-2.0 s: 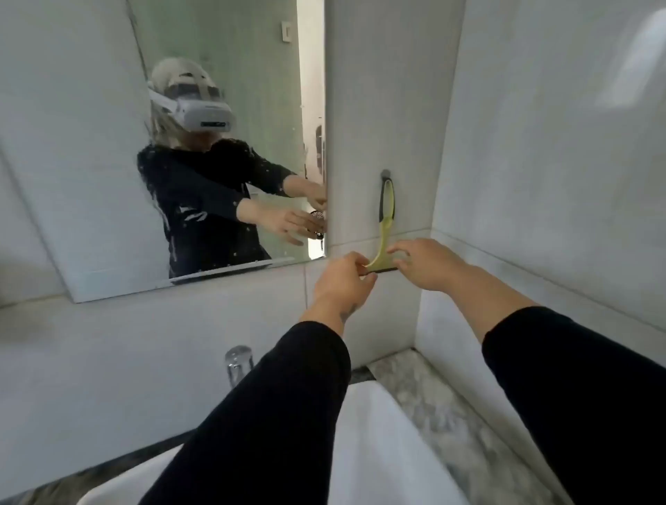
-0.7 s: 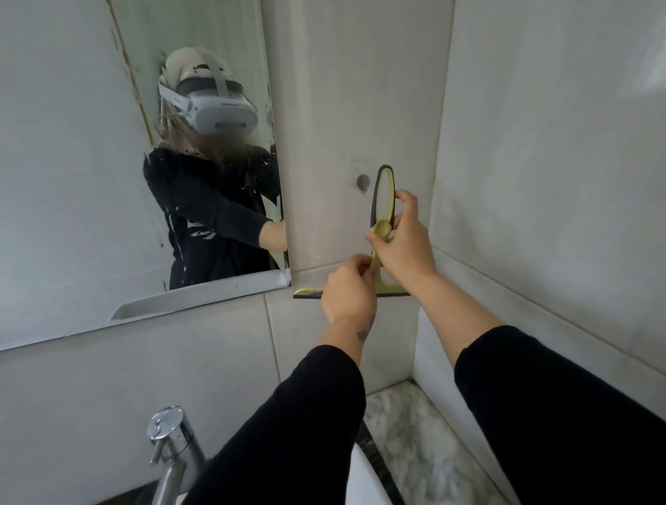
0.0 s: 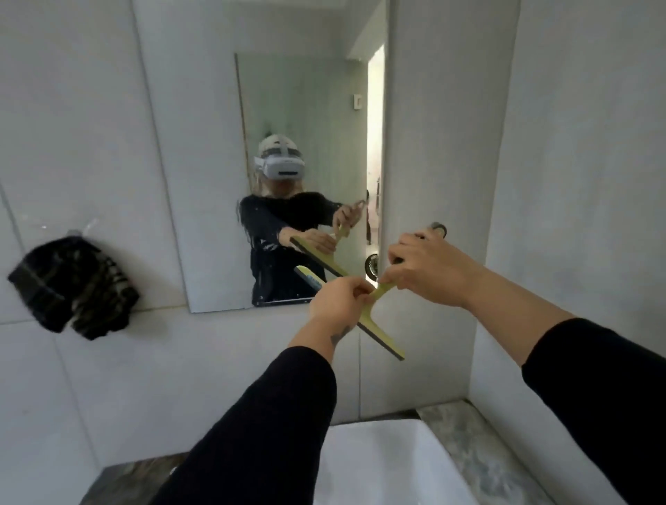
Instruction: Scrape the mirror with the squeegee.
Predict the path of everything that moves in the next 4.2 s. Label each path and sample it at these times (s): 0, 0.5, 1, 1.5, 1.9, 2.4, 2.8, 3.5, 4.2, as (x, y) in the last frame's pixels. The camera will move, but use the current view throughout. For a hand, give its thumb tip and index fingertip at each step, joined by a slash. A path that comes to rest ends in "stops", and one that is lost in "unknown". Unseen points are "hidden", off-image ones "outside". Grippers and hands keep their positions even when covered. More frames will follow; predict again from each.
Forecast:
yellow and black squeegee: (375, 295) (254, 154) (188, 2) (174, 7) (179, 12) (170, 13) (174, 16) (270, 27) (372, 33)
left hand: (370, 291)/(375, 290) (172, 170)/(175, 153) (198, 128)/(148, 75) (212, 154)/(163, 101) (214, 158)/(163, 102) (210, 155)/(149, 107) (210, 155)/(149, 108) (255, 145)/(193, 100) (276, 154)/(209, 109)
right hand: (407, 285)/(388, 286) (296, 154)/(275, 140) (225, 7)/outside (198, 11)/outside (208, 5)/outside (200, 12)/outside (205, 15)/outside (299, 25)/(268, 3) (403, 46)/(378, 16)

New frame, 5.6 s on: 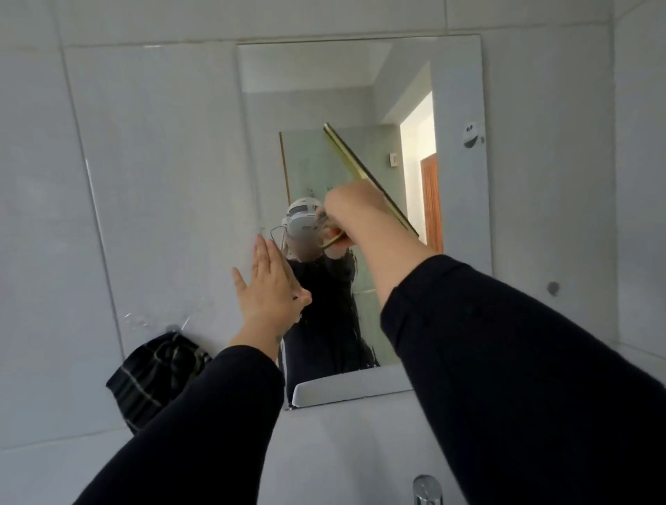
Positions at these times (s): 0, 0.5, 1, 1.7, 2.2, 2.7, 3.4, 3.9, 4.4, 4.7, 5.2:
yellow and black squeegee: (364, 179) (297, 202) (298, 227) (356, 246) (436, 255) (471, 261) (506, 293) (514, 297) (489, 313) (466, 320) (425, 331)
left hand: (310, 290)/(263, 236) (287, 301)/(276, 265) (306, 329)/(261, 281) (338, 331)/(285, 303) (427, 322)/(384, 280) (439, 332)/(412, 280) (406, 332)/(403, 282) (386, 347)/(367, 282) (334, 354)/(324, 291) (329, 348)/(324, 291) (322, 348)/(315, 289)
right hand: (323, 211)/(336, 214) (261, 232)/(291, 220) (320, 260)/(306, 212) (385, 254)/(350, 228) (464, 262)/(432, 236) (509, 273)/(468, 244) (531, 332)/(508, 285) (519, 326)/(515, 313) (485, 341)/(490, 331) (468, 341)/(469, 338) (414, 357)/(441, 339)

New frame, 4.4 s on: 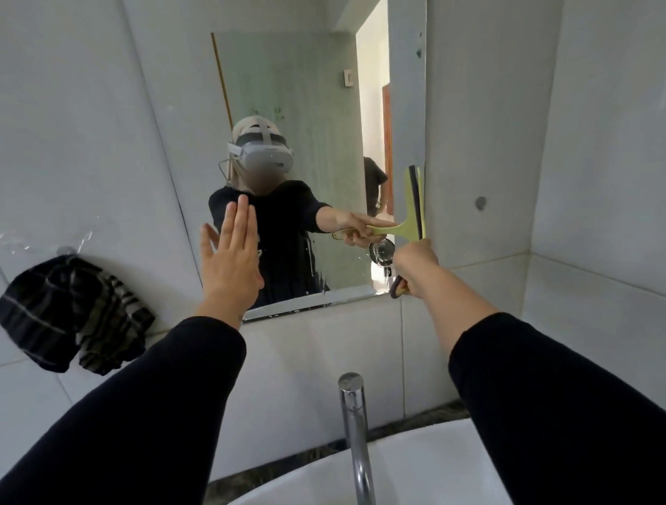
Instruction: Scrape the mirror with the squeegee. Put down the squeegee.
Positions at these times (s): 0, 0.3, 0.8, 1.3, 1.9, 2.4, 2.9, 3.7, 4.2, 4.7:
yellow and black squeegee: (418, 227) (393, 234) (348, 247) (308, 252) (236, 268) (191, 288) (217, 307) (411, 273) (503, 242) (532, 218)
left hand: (263, 273)/(245, 206) (257, 266)/(245, 206) (248, 267)/(234, 203) (198, 258)/(158, 172) (179, 257)/(149, 179) (153, 250)/(149, 180) (202, 269)/(155, 192) (306, 283)/(252, 229) (426, 263)/(405, 212) (505, 236)/(492, 235)
right hand: (411, 253)/(418, 245) (395, 253)/(398, 252) (341, 270)/(370, 253) (294, 272)/(323, 260) (217, 293)/(264, 263) (192, 326)/(225, 276) (259, 330)/(236, 299) (422, 267)/(386, 265) (506, 235)/(470, 239) (536, 183)/(514, 189)

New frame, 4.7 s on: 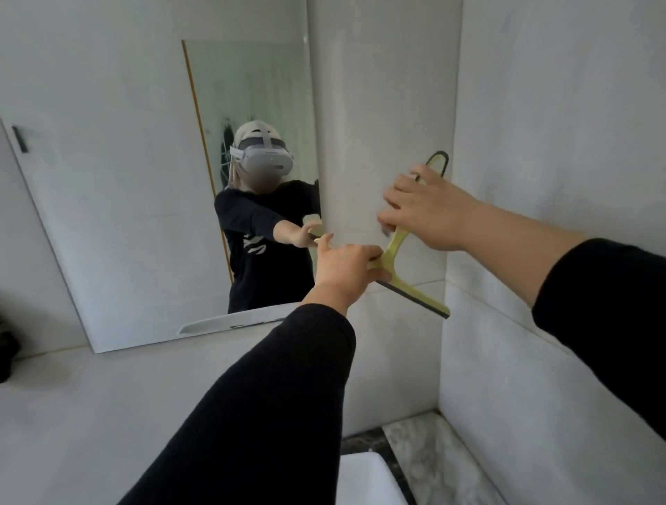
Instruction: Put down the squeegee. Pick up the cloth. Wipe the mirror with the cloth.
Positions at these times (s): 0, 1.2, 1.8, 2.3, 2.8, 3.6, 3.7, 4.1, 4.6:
yellow and black squeegee: (390, 255) (396, 294) (393, 298) (381, 297) (381, 297) hidden hidden hidden hidden
black striped cloth: (7, 349) (7, 349) (7, 349) (7, 349) outside outside outside outside outside
left hand: (388, 268)/(375, 266) (391, 309)/(391, 313) (376, 319)/(377, 302) (207, 314)/(220, 309) outside outside outside outside outside
right hand: (410, 217)/(392, 221) (388, 265)/(401, 248) (396, 273)/(405, 248) (232, 296)/(231, 271) outside outside outside outside outside

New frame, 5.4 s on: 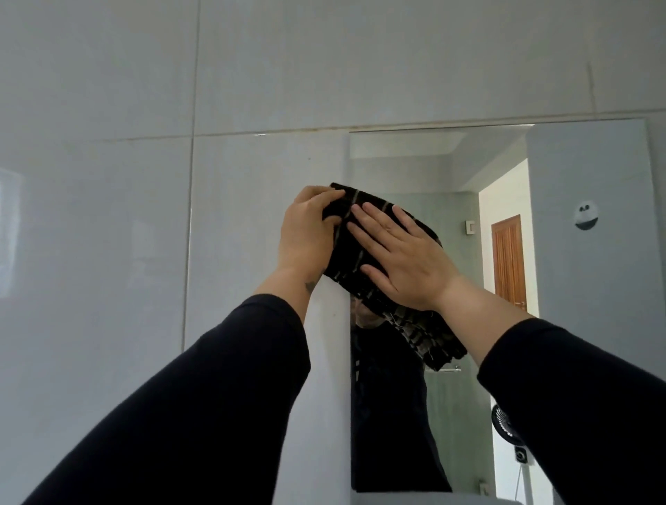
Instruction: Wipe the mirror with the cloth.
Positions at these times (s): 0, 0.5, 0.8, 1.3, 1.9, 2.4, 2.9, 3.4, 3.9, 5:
black striped cloth: (387, 266) (373, 199) (393, 204) (508, 202) (631, 219) (592, 261) (427, 256) (384, 292) (433, 319) (654, 386)
left hand: (331, 213)/(340, 188) (340, 250)/(320, 220) (368, 248)/(343, 216) (450, 239)/(417, 204) (525, 248)/(497, 209) (512, 263)/(490, 219) (381, 298)/(345, 248) (360, 329)/(335, 278) (359, 334)/(338, 289) (522, 382)/(504, 322)
right hand: (363, 263)/(355, 223) (357, 187)/(360, 150) (372, 190)/(380, 152) (477, 184)/(484, 146) (597, 199)/(617, 163) (548, 243)/(563, 206) (395, 257)/(403, 215) (358, 289)/(359, 246) (401, 314)/(399, 271) (595, 361)/(609, 319)

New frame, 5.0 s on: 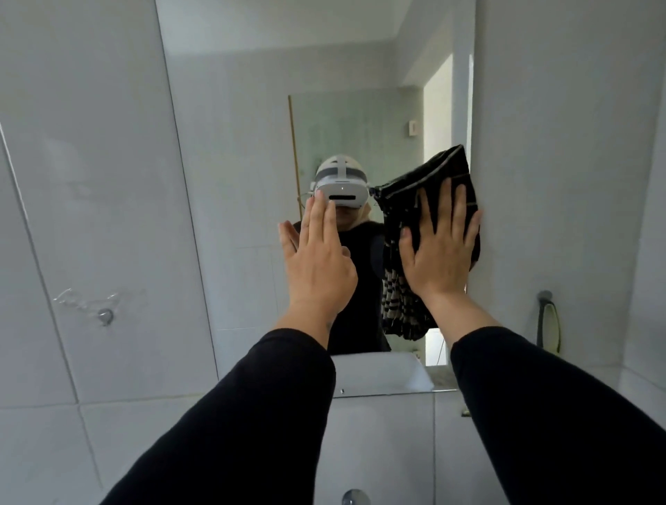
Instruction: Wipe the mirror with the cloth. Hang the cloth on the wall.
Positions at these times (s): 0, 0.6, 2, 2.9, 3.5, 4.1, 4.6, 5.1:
black striped cloth: (425, 234) (302, 250) (335, 300) (407, 346) (240, 363) (214, 357) (134, 346) (106, 340)
left hand: (338, 246)/(325, 195) (236, 288)/(213, 237) (254, 360)/(234, 310) (317, 390)/(317, 390) (193, 414)/(199, 401) (163, 359)/(159, 352) (78, 309)/(93, 298) (30, 343)/(50, 298)
right hand: (408, 225)/(426, 187) (283, 255)/(286, 214) (315, 307)/(320, 266) (385, 345)/(401, 308) (219, 380)/(206, 344) (196, 366)/(180, 331) (160, 325)/(150, 298) (112, 297)/(109, 288)

